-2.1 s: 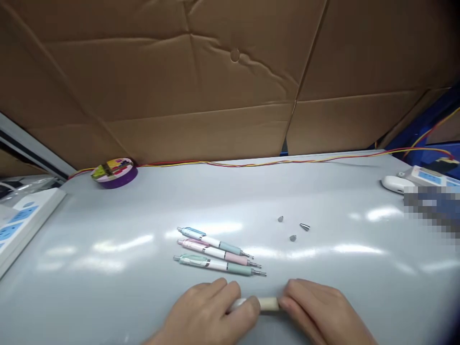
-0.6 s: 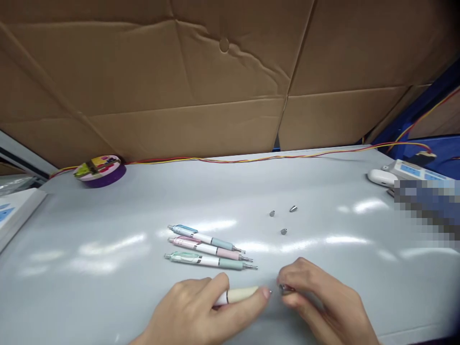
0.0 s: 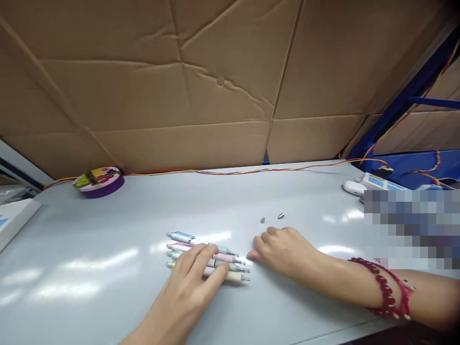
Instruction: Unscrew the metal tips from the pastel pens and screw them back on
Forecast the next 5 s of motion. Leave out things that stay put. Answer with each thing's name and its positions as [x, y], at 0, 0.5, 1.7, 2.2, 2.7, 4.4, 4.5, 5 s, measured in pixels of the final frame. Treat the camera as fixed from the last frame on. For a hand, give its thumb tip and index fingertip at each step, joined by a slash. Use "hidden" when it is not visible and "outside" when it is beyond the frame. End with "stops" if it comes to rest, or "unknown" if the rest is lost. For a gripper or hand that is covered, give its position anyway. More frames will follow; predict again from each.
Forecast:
pastel yellow pen: [210, 272] [207, 274] [183, 299] [183, 299] [183, 299] [216, 293] [216, 296] [214, 305]
conical metal pen tip: [270, 255] [260, 245] [260, 245] [260, 245] hidden hidden [264, 291] [261, 301]
left hand: [201, 273]/[225, 267] [207, 267]/[215, 272] unknown
right hand: [251, 253]/[262, 252] [289, 215]/[286, 224] unknown

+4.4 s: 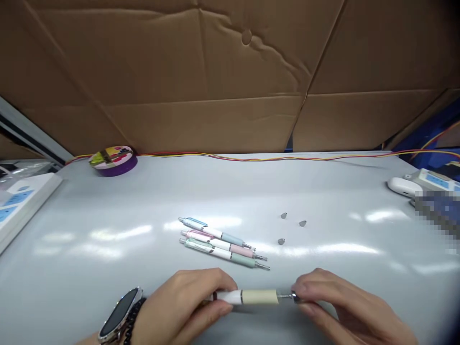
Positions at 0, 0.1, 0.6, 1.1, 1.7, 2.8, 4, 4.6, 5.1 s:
pastel yellow pen: [231, 297] [232, 301] [230, 314] [232, 319] [231, 290] [214, 223] stops
pastel green pen: [223, 254] [223, 254] [223, 254] [223, 254] [223, 254] [228, 272] [238, 299] [240, 313] [243, 315]
conical metal pen tip: hidden [288, 301] [285, 314] [288, 321] [283, 295] [244, 235] stops
conical metal pen tip: [281, 241] [281, 241] [281, 241] [281, 241] [281, 241] [305, 276] [296, 306] [294, 308] [294, 315]
left hand: [224, 302]/[232, 303] [225, 304]/[234, 305] [232, 314]/[232, 329] [231, 315]/[232, 331] [222, 287]/[230, 283] [228, 278]/[226, 278] [236, 299]/[232, 310] unknown

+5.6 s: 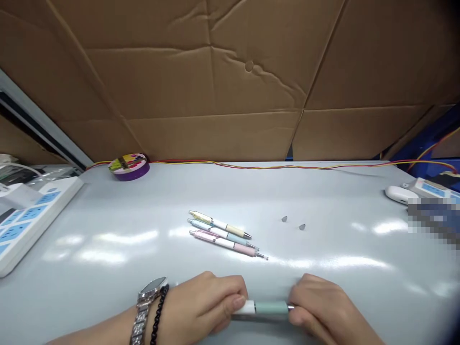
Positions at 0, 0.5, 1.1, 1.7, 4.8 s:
pastel green pen: [245, 308] [243, 299] [244, 298] [241, 290] [223, 218]
conical metal pen tip: [291, 308] [285, 295] hidden hidden [251, 223]
left hand: [245, 294]/[233, 320] [243, 289]/[234, 314] [247, 291]/[235, 315] [245, 296]/[233, 296] [204, 216]/[215, 208]
right hand: [288, 310]/[298, 328] [287, 298]/[280, 298] [289, 298]/[281, 294] [287, 306]/[285, 302] [301, 269]/[288, 254]

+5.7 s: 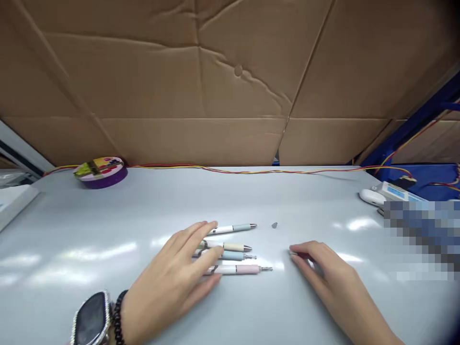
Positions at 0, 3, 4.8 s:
pastel pink pen: [226, 269] [244, 322] outside
conical metal pen tip: [292, 253] [298, 310] [323, 329]
left hand: [213, 268]/[219, 253] [231, 318]/[217, 344] unknown
right hand: [297, 258]/[292, 255] [297, 324]/[292, 320] [327, 333]/outside

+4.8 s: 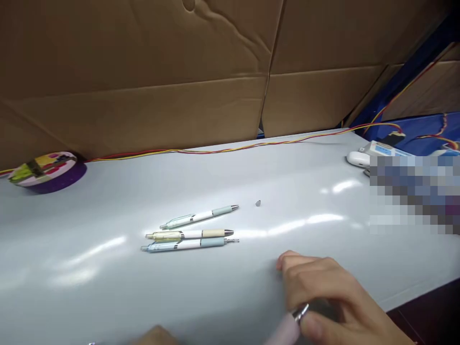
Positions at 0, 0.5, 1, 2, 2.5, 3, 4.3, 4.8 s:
pastel pink pen: [279, 337] [271, 338] [222, 295] [197, 224] stops
pastel blue pen: [189, 244] [189, 244] [189, 244] [190, 246] [189, 265] [196, 281] [209, 294] [214, 310]
conical metal pen tip: [301, 312] [295, 314] [285, 278] [233, 221] stops
conical metal pen tip: [258, 203] [258, 203] [258, 203] [258, 203] [261, 210] [289, 267] [264, 291] [270, 299]
right hand: [302, 327]/[306, 339] [292, 340]/outside [283, 287]/[275, 282] [287, 240]/[280, 218] [268, 212]/[264, 216] [300, 269]/[300, 273] [276, 296]/[264, 295] [273, 305]/[265, 299]

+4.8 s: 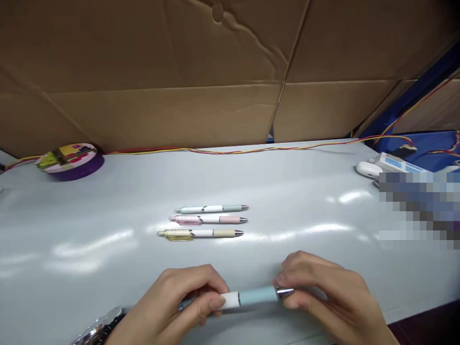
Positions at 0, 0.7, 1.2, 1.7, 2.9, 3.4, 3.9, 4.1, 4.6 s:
pastel blue pen: [229, 300] [229, 299] [229, 300] [228, 296] [229, 306] [227, 305] [225, 312] stops
conical metal pen tip: [285, 292] [284, 293] [283, 297] [282, 294] hidden [280, 304] [281, 314] stops
left hand: [225, 294]/[224, 316] [225, 292]/[223, 314] [226, 298]/[225, 312] [225, 293]/[227, 304] [224, 292]/[225, 316] [223, 288]/[221, 313] [224, 289]/[222, 321] stops
right hand: [286, 299]/[278, 293] [286, 303]/[280, 296] [291, 303]/[289, 309] [283, 315]/[277, 298] [274, 299]/[291, 316] [274, 326]/[284, 318] [276, 317]/[296, 334] [281, 322]/[292, 328] [282, 323]/[295, 329]

